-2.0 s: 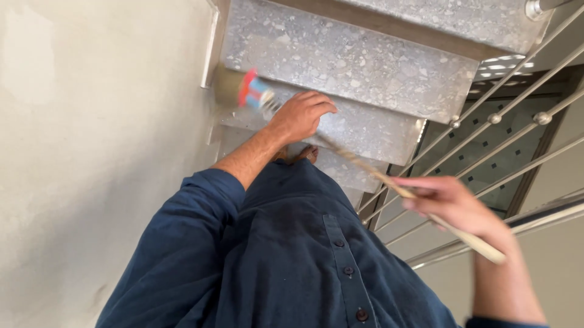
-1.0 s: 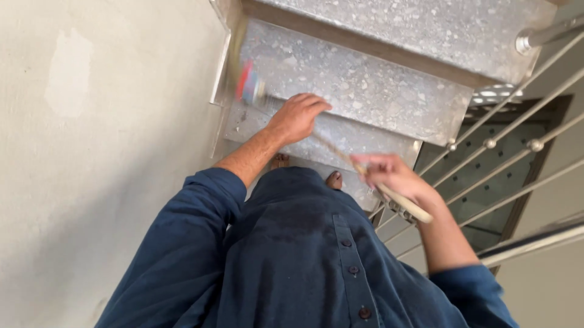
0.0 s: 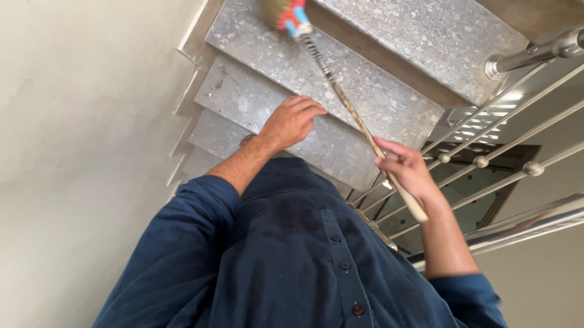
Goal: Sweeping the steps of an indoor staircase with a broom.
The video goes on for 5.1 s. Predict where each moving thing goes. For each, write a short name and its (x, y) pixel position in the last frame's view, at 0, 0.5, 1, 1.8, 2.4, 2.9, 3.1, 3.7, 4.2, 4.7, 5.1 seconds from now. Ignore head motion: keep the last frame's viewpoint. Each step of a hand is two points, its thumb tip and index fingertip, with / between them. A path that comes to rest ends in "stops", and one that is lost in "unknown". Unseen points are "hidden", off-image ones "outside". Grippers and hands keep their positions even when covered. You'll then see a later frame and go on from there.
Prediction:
long-handled grass broom with red and blue collar: (332, 82) (339, 103) (336, 127) (434, 179) (352, 162) (373, 175) (306, 154) (370, 141) (367, 149) (279, 60) (306, 65)
left hand: (310, 121)/(323, 111) (307, 120)/(321, 114) (311, 132)/(329, 128) (348, 150)/(361, 160) (340, 148)/(352, 155) (347, 150)/(358, 158) (344, 147)/(354, 155) (339, 145)/(350, 152) (328, 140)/(341, 146) (293, 99)/(293, 88) (289, 95)/(291, 87)
right hand: (374, 165)/(370, 145) (377, 189)/(374, 165) (373, 214)/(372, 190) (377, 253)/(398, 237) (329, 251)/(345, 231) (341, 229)/(355, 214) (315, 225)/(323, 205) (336, 207)/(349, 190) (348, 221)/(355, 214) (309, 135)/(312, 127) (338, 144)/(342, 130)

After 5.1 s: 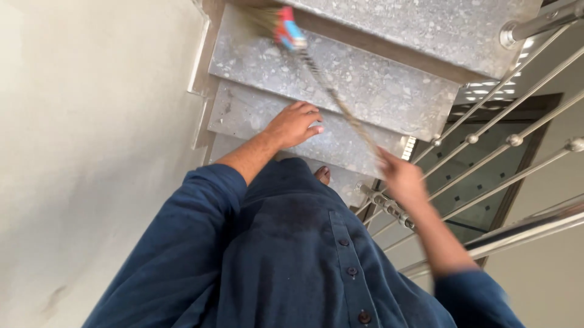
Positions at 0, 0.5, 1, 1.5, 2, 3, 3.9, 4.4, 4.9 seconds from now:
long-handled grass broom with red and blue collar: (332, 93) (326, 117) (282, 168) (306, 84) (298, 109) (323, 105) (280, 112) (319, 154) (345, 144)
left hand: (322, 128)/(321, 117) (316, 127)/(321, 122) (311, 134)/(316, 129) (306, 137)/(311, 133) (313, 139)/(318, 134) (313, 134)/(319, 129) (318, 141)/(324, 134) (326, 139)/(334, 132) (330, 138)/(338, 135)
right hand: (379, 165)/(380, 149) (396, 173)/(391, 157) (372, 200)/(364, 188) (375, 162)/(368, 141) (377, 167)/(365, 150) (385, 181)/(382, 164) (353, 159)/(343, 144) (373, 192)/(365, 175) (378, 227)/(378, 213)

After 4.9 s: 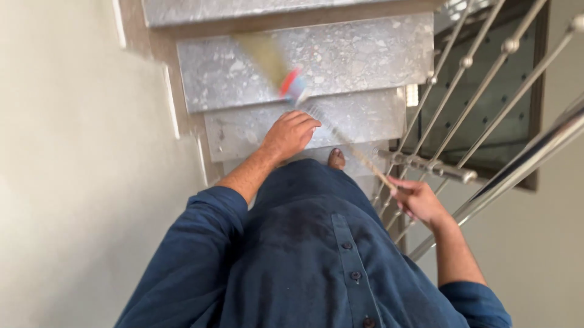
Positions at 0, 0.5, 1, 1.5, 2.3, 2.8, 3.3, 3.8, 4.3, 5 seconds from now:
long-handled grass broom with red and blue collar: (330, 127) (409, 140) (417, 137) (261, 135) (293, 129) (398, 177) (389, 181) (393, 178) (368, 192) (383, 190)
left hand: (311, 130)/(317, 124) (325, 135)/(333, 131) (339, 136)/(346, 133) (325, 134)/(332, 132) (330, 142)/(337, 139) (351, 182)/(358, 181) (333, 198)/(341, 198) (341, 204)/(347, 204) (346, 205)/(353, 204) (345, 207)/(351, 207)
right hand: (394, 193)/(390, 179) (401, 205)/(404, 195) (411, 219)/(416, 206) (312, 186)/(309, 174) (375, 204)/(368, 190) (378, 240)/(387, 232) (378, 237)/(383, 227) (380, 222)/(387, 215) (372, 254)/(377, 243) (378, 246)/(381, 236)

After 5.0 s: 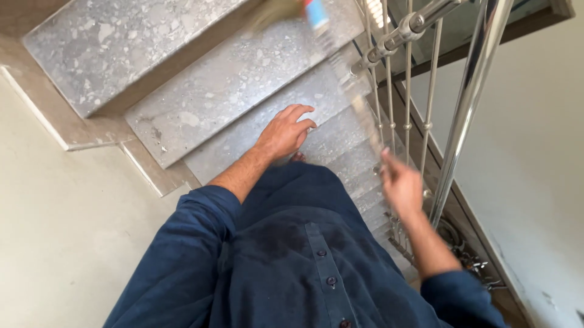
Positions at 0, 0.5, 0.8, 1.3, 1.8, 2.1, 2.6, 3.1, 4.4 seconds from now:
long-handled grass broom with red and blue collar: (352, 87) (303, 135) (357, 81) (276, 156) (335, 118) (239, 136) (316, 100) (295, 117) (202, 131)
left hand: (304, 133)/(313, 128) (269, 150)/(279, 145) (249, 155)/(258, 151) (234, 166)/(242, 162) (240, 165)/(248, 161) (265, 148)/(274, 144) (308, 128)/(316, 122) (294, 131)/(300, 122) (232, 132)/(230, 121)
right hand: (384, 167)/(382, 152) (352, 200)/(354, 185) (377, 169)/(379, 159) (326, 227)/(324, 210) (345, 171)/(351, 158) (330, 201)/(327, 184) (371, 151)/(366, 139) (375, 150)/(364, 137) (302, 111)/(288, 104)

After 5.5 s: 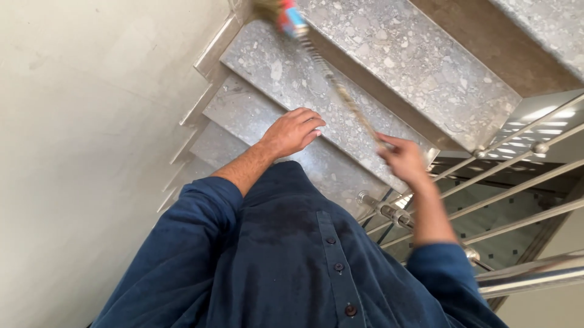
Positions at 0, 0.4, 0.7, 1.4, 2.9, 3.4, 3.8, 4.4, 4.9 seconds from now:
long-handled grass broom with red and blue collar: (334, 82) (315, 128) (279, 112) (292, 93) (308, 96) (324, 99) (250, 127) (289, 105) (283, 137)
left hand: (317, 133)/(322, 124) (312, 129)/(316, 119) (313, 131)/(316, 122) (311, 131)/(314, 124) (306, 123)/(315, 119) (284, 101)/(294, 98) (295, 105)/(304, 103) (303, 126)/(312, 124) (319, 151)/(328, 145)
right hand: (373, 155)/(372, 140) (383, 181)/(379, 166) (345, 172)/(340, 158) (349, 167)/(350, 148) (319, 170)/(322, 159) (355, 174)/(356, 162) (315, 189)/(311, 176) (334, 197)/(337, 180) (344, 200)/(341, 185)

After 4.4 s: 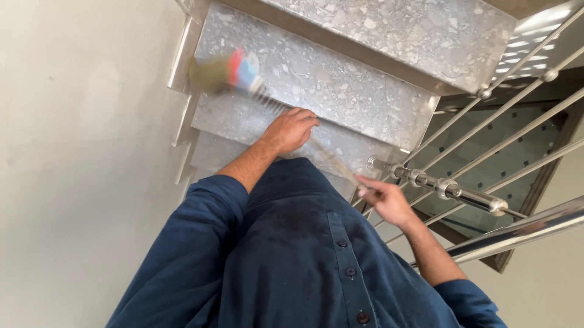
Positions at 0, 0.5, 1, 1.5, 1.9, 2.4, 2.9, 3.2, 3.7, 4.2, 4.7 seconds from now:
long-handled grass broom with red and blue collar: (287, 111) (291, 147) (264, 187) (266, 146) (282, 111) (265, 126) (281, 119) (287, 126) (287, 96) (283, 83) (299, 65)
left hand: (308, 129)/(317, 124) (333, 153)/(341, 145) (315, 177)/(319, 168) (296, 153)/(309, 132) (263, 120)/(280, 92) (252, 117)/(275, 95) (266, 125)/(285, 103) (279, 125)/(284, 121) (250, 150)/(249, 138) (206, 177)/(204, 169) (197, 167)/(197, 159)
right hand: (359, 193)/(356, 174) (369, 194)/(362, 178) (360, 205)/(349, 190) (378, 188)/(370, 168) (375, 174)/(371, 156) (369, 190)/(359, 173) (369, 171)/(359, 150) (349, 161)/(342, 140) (301, 111)/(297, 98) (302, 111)/(298, 100) (321, 96)/(321, 90)

